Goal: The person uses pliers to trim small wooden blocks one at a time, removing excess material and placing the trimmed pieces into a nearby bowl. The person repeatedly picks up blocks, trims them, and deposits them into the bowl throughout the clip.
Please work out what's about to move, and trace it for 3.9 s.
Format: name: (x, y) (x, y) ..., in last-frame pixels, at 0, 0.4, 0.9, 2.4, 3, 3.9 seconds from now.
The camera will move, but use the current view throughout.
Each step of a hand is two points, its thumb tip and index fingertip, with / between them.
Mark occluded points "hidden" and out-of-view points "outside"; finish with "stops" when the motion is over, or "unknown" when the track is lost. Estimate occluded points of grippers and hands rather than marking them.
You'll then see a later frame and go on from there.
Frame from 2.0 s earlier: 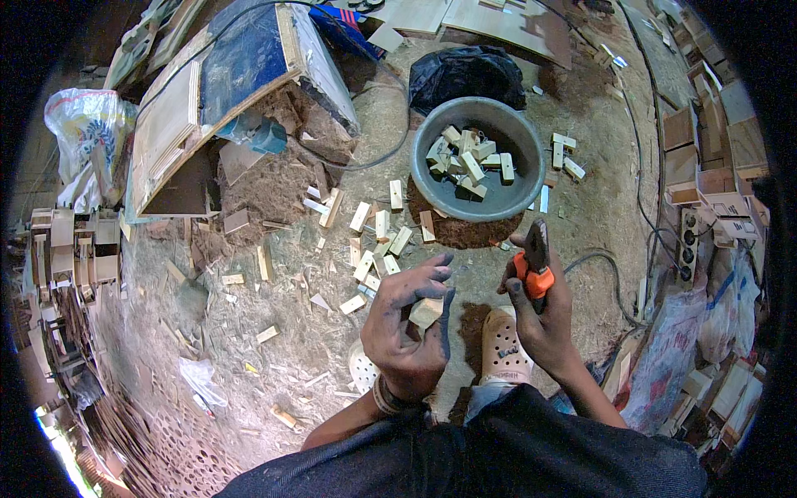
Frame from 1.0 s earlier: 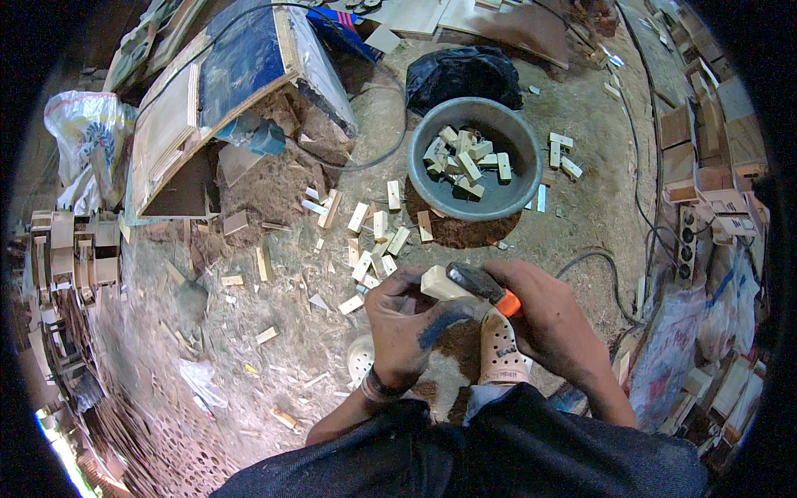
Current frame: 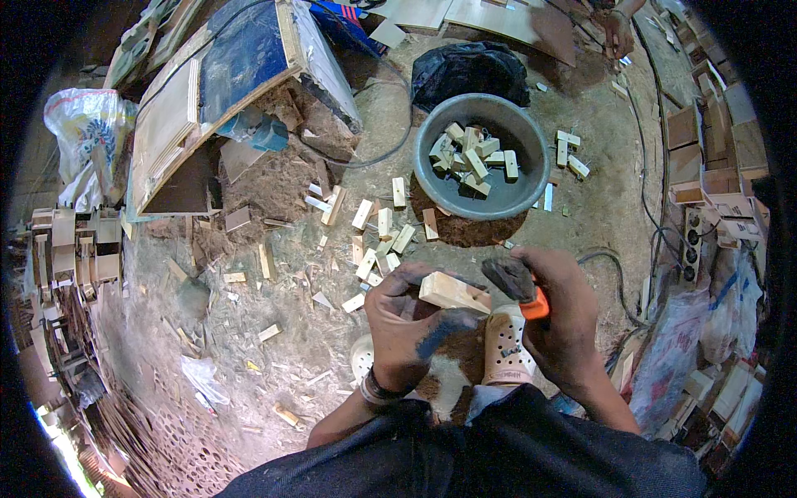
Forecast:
orange-handled pliers: (524, 293) (511, 296) (520, 292) (510, 292) (499, 289) (525, 272)
small pale wooden block: (453, 294) (455, 286) (455, 283) (460, 263) (456, 269) (462, 270)
left hand: (470, 323)/(446, 274) (472, 310)/(452, 263) (479, 299)/(449, 261) (445, 276)/(447, 276) (424, 272)/(437, 304) (428, 268)/(430, 304)
right hand: (518, 297)/(513, 255) (517, 299)/(502, 252) (517, 316)/(511, 260) (515, 321)/(507, 270) (505, 296)/(503, 251) (527, 298)/(514, 239)

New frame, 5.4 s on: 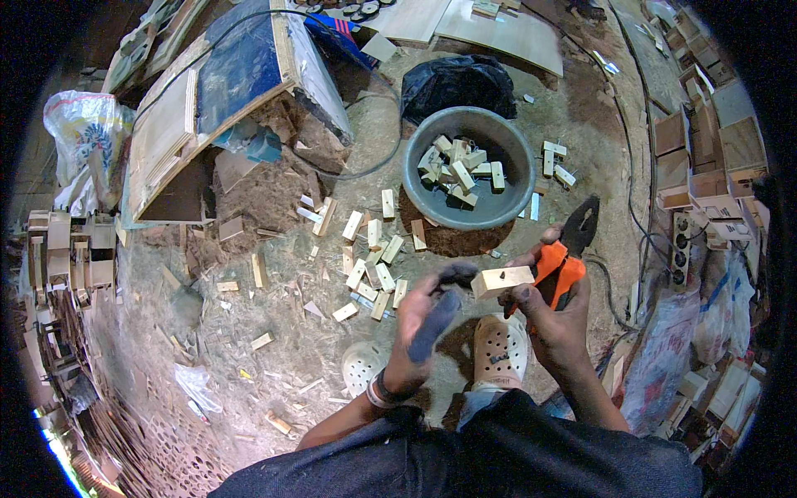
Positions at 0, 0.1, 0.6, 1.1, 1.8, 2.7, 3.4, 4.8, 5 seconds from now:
orange-handled pliers: (564, 255) (557, 260) (590, 279) (509, 291) (482, 279) (515, 276) (541, 258) (581, 325) (572, 291)
small pale wooden block: (502, 281) (494, 284) (477, 280) (466, 274) (480, 242) (468, 269) (490, 228) (489, 214) (471, 220)
left hand: (469, 300)/(475, 272) (482, 308)/(476, 262) (465, 291)/(469, 261) (457, 284)/(460, 254) (449, 265)/(453, 237) (462, 277)/(441, 254) (493, 247)/(450, 205) (465, 244)/(434, 173) (455, 241)/(421, 172)
right hand: (509, 288)/(528, 248) (502, 292)/(523, 248) (540, 289)/(548, 232) (520, 306)/(531, 230) (503, 302)/(517, 229) (468, 306)/(499, 255) (500, 276)/(513, 247) (528, 311)/(527, 264) (546, 312)/(555, 266)

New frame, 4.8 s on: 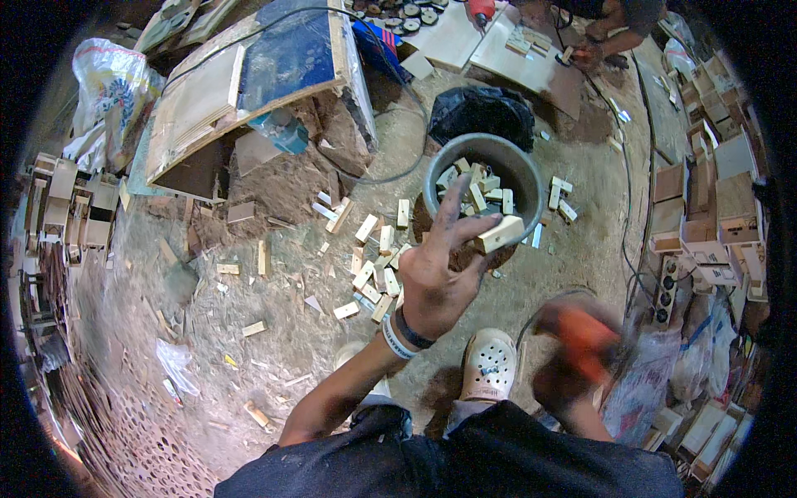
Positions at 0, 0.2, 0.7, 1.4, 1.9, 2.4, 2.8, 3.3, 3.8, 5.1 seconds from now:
orange-handled pliers: (578, 334) (571, 305) (552, 263) (548, 264) (522, 282) (464, 333) (460, 355) (464, 340) (477, 320) (485, 304)
small pale wooden block: (501, 233) (483, 236) (488, 240) (480, 168) stops
small pale wooden block: (391, 281) (391, 281) (391, 281) (403, 290) (411, 297) (409, 287) (424, 304) (413, 288) (425, 287) (438, 296)
left hand: (479, 255)/(465, 187) (470, 252)/(453, 185) (475, 261)/(472, 226) (406, 306)/(404, 279) (401, 300)/(401, 282) (411, 290)/(410, 272) (433, 302)/(427, 284) (429, 292)/(419, 276) (437, 293)/(424, 275) (452, 303)/(435, 282)
right hand: (532, 319)/(536, 277) (547, 321)/(559, 282) (530, 299)/(542, 265) (546, 277)/(534, 262) (514, 303)/(509, 282) (466, 354)/(452, 338) (464, 375)/(447, 364) (464, 356)/(455, 335) (475, 341)/(470, 314) (473, 324)/(475, 297)

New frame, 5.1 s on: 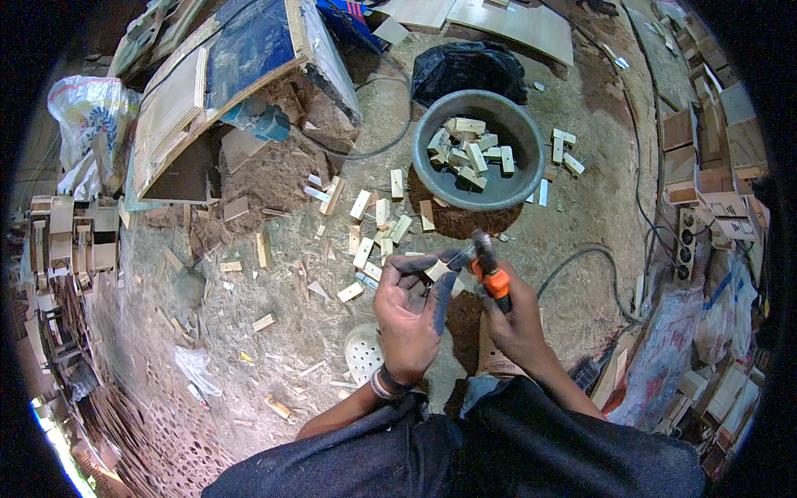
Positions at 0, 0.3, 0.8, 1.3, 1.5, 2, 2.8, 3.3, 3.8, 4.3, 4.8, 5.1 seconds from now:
orange-handled pliers: (492, 273) (522, 258) (534, 263) (541, 260) (501, 271) (491, 267) (557, 231) (482, 294) (481, 317) (481, 311) (491, 291) (486, 279)
small pale wooden block: (437, 270) (448, 265) (449, 266) (456, 274) (469, 279) (473, 282) (448, 171) stops
small pale wooden block: (407, 261) (407, 261) (407, 261) (407, 261) (407, 261) (407, 261) (423, 264) (410, 249) (415, 259) (414, 255) (419, 259) (438, 271)
left hand: (452, 276)/(433, 255) (454, 273)/(433, 240) (432, 270)/(437, 240) (437, 273)/(455, 253) (443, 272)/(460, 253) (449, 276)/(464, 253) (424, 270)/(422, 249) (408, 252)/(422, 235) (435, 282)/(432, 253) (446, 272)/(433, 251) (439, 273)/(425, 241) (453, 287)/(438, 247)
right hand: (481, 296)/(481, 266) (499, 281)/(506, 250) (537, 287)/(533, 239) (533, 268)/(539, 231) (517, 274)/(526, 232) (514, 278)/(512, 240) (537, 247)/(536, 229) (475, 318)/(468, 304) (478, 342)/(464, 335) (480, 329)/(464, 323) (494, 305)/(485, 273) (493, 308)/(486, 257)

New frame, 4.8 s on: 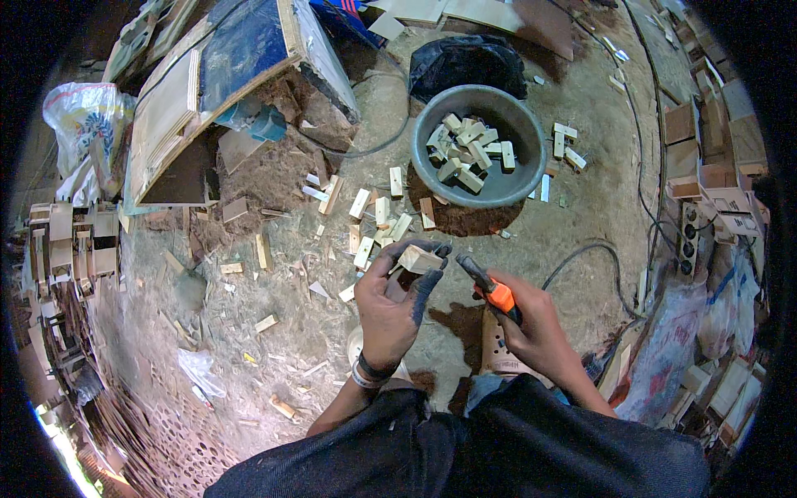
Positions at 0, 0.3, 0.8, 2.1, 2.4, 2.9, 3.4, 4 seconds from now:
orange-handled pliers: (493, 290) (488, 277) (491, 276) (510, 273) (484, 273) (524, 252) (570, 233) (549, 239)
small pale wooden block: (420, 260) (439, 272) (447, 272) (434, 264) (433, 261) (452, 263) (484, 158) (484, 158)
left hand: (441, 273)/(426, 240) (455, 287)/(439, 247) (465, 289)/(450, 250) (447, 282)/(435, 250) (451, 275)/(443, 249) (456, 278)/(452, 253) (423, 235)/(431, 233) (392, 260)/(379, 242)
right hand: (496, 304)/(487, 272) (495, 306)/(488, 256) (492, 302)/(489, 254) (520, 286)/(510, 240) (514, 288)/(491, 246) (524, 280)/(516, 225) (554, 250)/(560, 225) (534, 254)/(539, 229)

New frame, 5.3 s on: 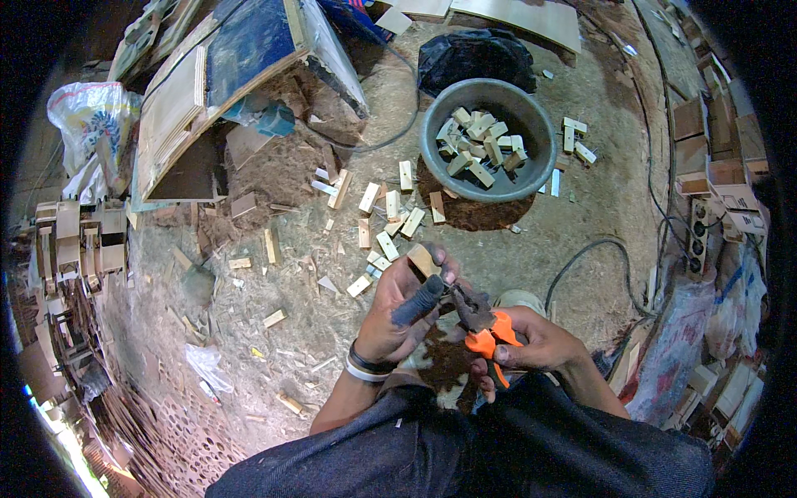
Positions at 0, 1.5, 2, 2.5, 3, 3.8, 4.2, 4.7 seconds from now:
orange-handled pliers: (486, 327) (486, 292) (489, 279) (509, 255) (523, 252) (496, 268) (482, 287) (474, 332)
small pale wooden block: (423, 261) (419, 265) (441, 275) (437, 283) (449, 164) stops
small pale wooden block: (395, 278) (395, 278) (395, 278) (395, 278) (395, 278) (408, 281) (407, 274) (410, 284)
left hand: (443, 283)/(440, 257) (443, 267)/(423, 247) (453, 279)/(440, 253) (442, 285)/(436, 255) (386, 246)/(387, 216) (411, 293)/(402, 272) (431, 283)/(423, 265) (438, 298)/(445, 287)
right hand: (490, 357)/(465, 342) (497, 316)/(484, 266) (496, 311)/(487, 254) (501, 281)/(510, 244) (512, 267)/(526, 241) (489, 286)/(499, 256) (479, 315)/(480, 278) (481, 359)/(456, 339)

